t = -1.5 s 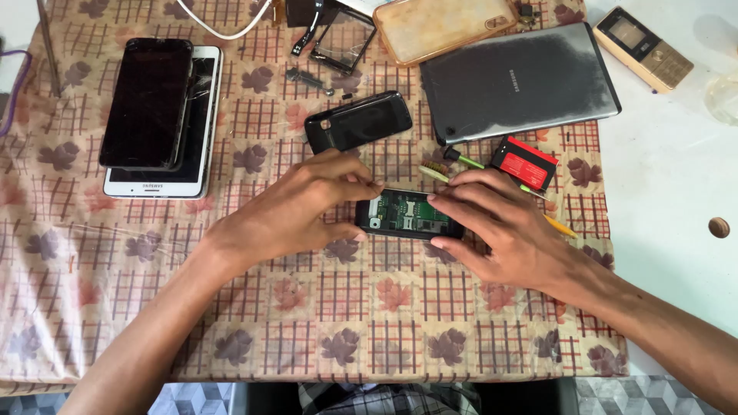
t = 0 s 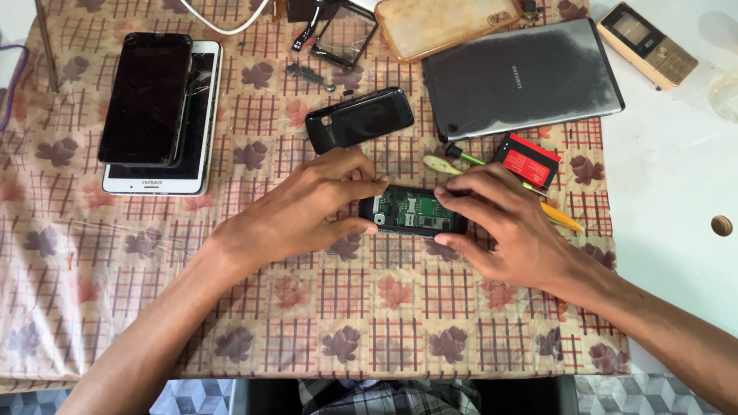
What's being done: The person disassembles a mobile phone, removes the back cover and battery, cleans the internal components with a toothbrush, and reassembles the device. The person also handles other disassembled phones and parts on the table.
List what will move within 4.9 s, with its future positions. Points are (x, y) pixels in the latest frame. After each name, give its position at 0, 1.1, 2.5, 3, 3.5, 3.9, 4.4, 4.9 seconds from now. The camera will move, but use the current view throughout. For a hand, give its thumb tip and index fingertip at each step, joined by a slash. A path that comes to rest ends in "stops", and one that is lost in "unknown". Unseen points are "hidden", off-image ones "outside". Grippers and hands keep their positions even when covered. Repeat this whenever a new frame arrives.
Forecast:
left hand: (367, 231)/(386, 193) (352, 222)/(388, 159) (351, 228)/(387, 166) (355, 234)/(389, 174) (365, 239)/(384, 194) (365, 224)/(386, 198) (365, 232)/(392, 190) (356, 227)/(393, 186)
right hand: (441, 244)/(442, 201) (438, 245)/(437, 200) (436, 245)/(430, 210) (434, 247)/(430, 212) (435, 248)/(433, 216) (435, 249)/(450, 230) (434, 251)/(443, 222) (472, 204)/(476, 181)

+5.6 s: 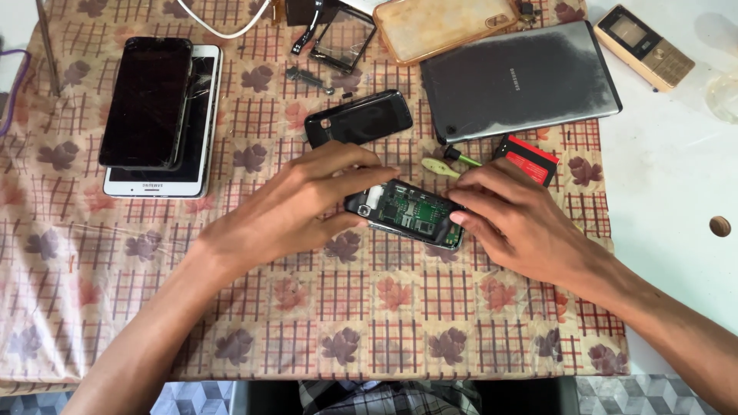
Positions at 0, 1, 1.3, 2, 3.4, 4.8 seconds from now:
black phone mid-frame: (405, 212) (390, 237) (388, 238) (388, 240) (400, 239) (407, 239)
green phone circuit board with screen and keypad contacts: (413, 214) (434, 206) (433, 205) (444, 213) (414, 241) (409, 239)
silver phone front housing with keypad: (413, 229) (430, 210) (430, 209) (441, 199) stops
left hand: (362, 224)/(394, 178) (334, 215)/(381, 206) (350, 247)/(376, 221) (352, 251)/(396, 204) (376, 258)/(402, 202) (380, 251)/(398, 234)
right hand: (454, 223)/(452, 201) (445, 242)/(452, 192) (449, 240)/(455, 197) (462, 224)/(461, 208) (427, 285)/(422, 256) (435, 256)/(425, 225)

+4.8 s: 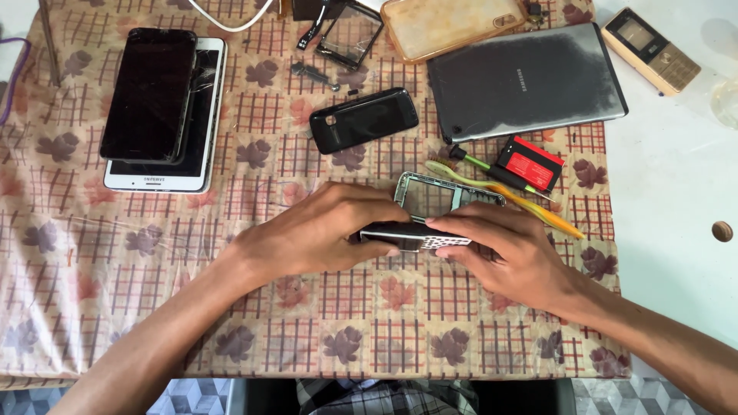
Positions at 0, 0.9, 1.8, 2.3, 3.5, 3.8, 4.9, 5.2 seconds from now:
black phone mid-frame: (413, 236) (402, 239) (402, 245) (400, 252) (395, 252) (401, 246) stops
green phone circuit board with screen and keypad contacts: (415, 236) (409, 245) (405, 255) (402, 251) (400, 251) (404, 239) (411, 241) (411, 244)
left hand: (385, 249)/(404, 231) (379, 259)/(398, 242) (391, 261)/(416, 229) (376, 275)/(415, 227) (366, 268)/(400, 231) (379, 253)/(392, 233) (378, 221)/(400, 205) (374, 218)/(401, 204)
right hand: (440, 254)/(432, 223) (443, 264)/(435, 229) (434, 290)/(425, 237) (437, 289)/(437, 244) (435, 290)/(436, 253) (446, 263)/(439, 247) (444, 254)/(436, 229) (444, 262)/(432, 233)

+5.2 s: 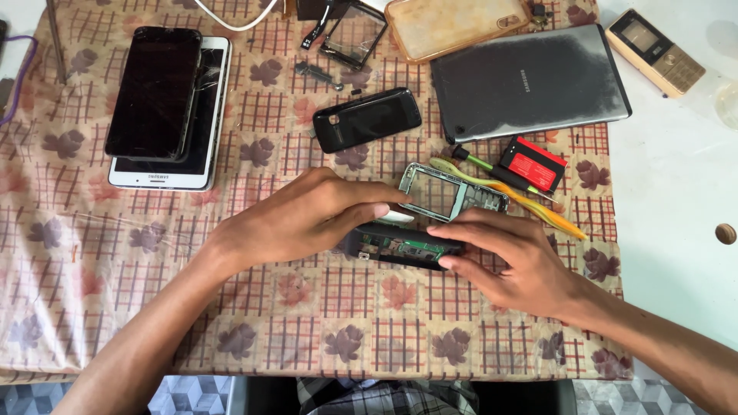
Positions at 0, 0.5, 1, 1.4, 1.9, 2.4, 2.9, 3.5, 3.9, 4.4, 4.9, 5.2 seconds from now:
black phone mid-frame: (405, 247) (410, 244) (410, 230) (414, 229) (414, 238) (413, 237) (420, 248) (412, 264) (411, 273) (416, 268) stops
green phone circuit board with screen and keypad contacts: (413, 243) (418, 235) (410, 220) (419, 230) (412, 239) (411, 238) (422, 251) (411, 266) (414, 273) (423, 270) stops
left hand: (376, 218)/(403, 203) (379, 245)/(403, 230) (373, 233)/(403, 220) (378, 230)/(405, 208) (387, 236)/(413, 219) (388, 237)/(415, 218) (387, 247)/(425, 231) (348, 288)/(397, 258) (353, 277)/(400, 228) (355, 280)/(390, 243) (355, 279)/(388, 243) (358, 279)/(400, 241)
right hand: (446, 262)/(434, 233) (463, 246)/(454, 235) (451, 246)/(452, 227) (452, 238)/(456, 209) (435, 277)/(402, 267) (435, 277)/(418, 255) (430, 271)/(434, 225) (437, 289)/(407, 273) (421, 339)/(401, 274) (427, 305)/(419, 265) (429, 301)/(416, 267) (433, 297)/(431, 251)

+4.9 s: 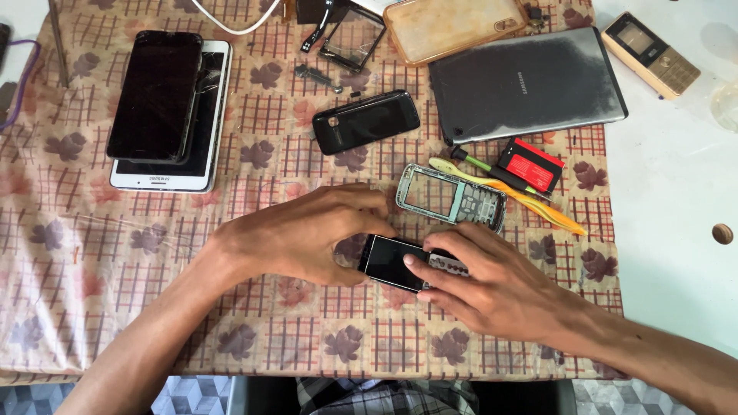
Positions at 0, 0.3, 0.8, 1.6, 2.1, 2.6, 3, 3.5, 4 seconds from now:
black phone mid-frame: (413, 267) (415, 266) (422, 259) (431, 248) (427, 244) (427, 242) (419, 243) (418, 234) (413, 243)
green phone circuit board with screen and keypad contacts: (420, 269) (423, 269) (429, 266) (433, 259) (429, 262) (430, 263) (427, 259) (436, 233) (438, 228)
left hand: (354, 280)/(386, 244) (356, 280)/(398, 242) (361, 263)/(405, 234) (372, 245)/(407, 235) (392, 259)/(414, 234) (385, 258)/(410, 231) (389, 258)/(407, 226) (372, 273)/(416, 209) (375, 277)/(412, 214)
right hand: (427, 302)/(415, 268) (431, 298)/(429, 252) (435, 288)/(433, 240) (449, 263)/(445, 231) (446, 271)/(435, 229) (465, 278)/(439, 218) (430, 305)/(422, 255) (447, 258)/(424, 250) (452, 255)/(434, 247)

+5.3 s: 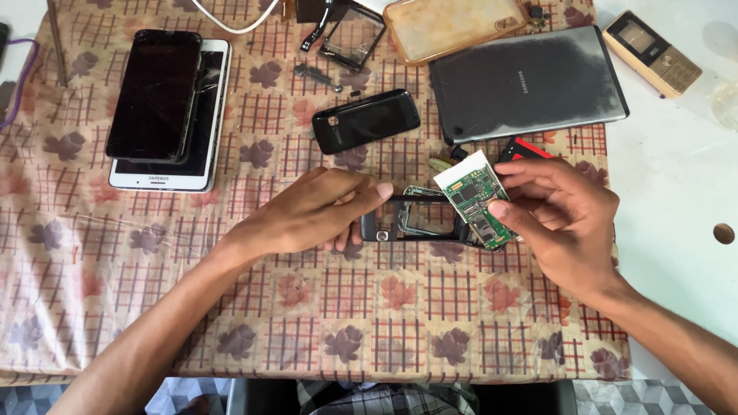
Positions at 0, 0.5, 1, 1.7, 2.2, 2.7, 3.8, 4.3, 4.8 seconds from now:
black phone mid-frame: (415, 219) (411, 240) (417, 236) (425, 238) (429, 240) (428, 241) (416, 259) stops
green phone circuit board with screen and keypad contacts: (479, 201) (490, 192) (487, 195) (487, 198) (450, 224) (438, 234) (453, 210) stops
left hand: (381, 188)/(379, 210) (373, 221)/(391, 215) (376, 230)/(391, 204) (386, 236)/(394, 216) (383, 255)/(415, 199) (378, 247)/(410, 210) (393, 229)/(407, 193) (393, 222)/(399, 217) (391, 217)/(402, 204)
right hand: (498, 206)/(504, 168) (509, 196)/(516, 160) (502, 201)/(508, 160) (500, 204)/(505, 159) (471, 233)/(471, 218) (463, 239)/(454, 240) (461, 212)/(456, 192) (451, 247)/(450, 208) (466, 241)/(456, 201)

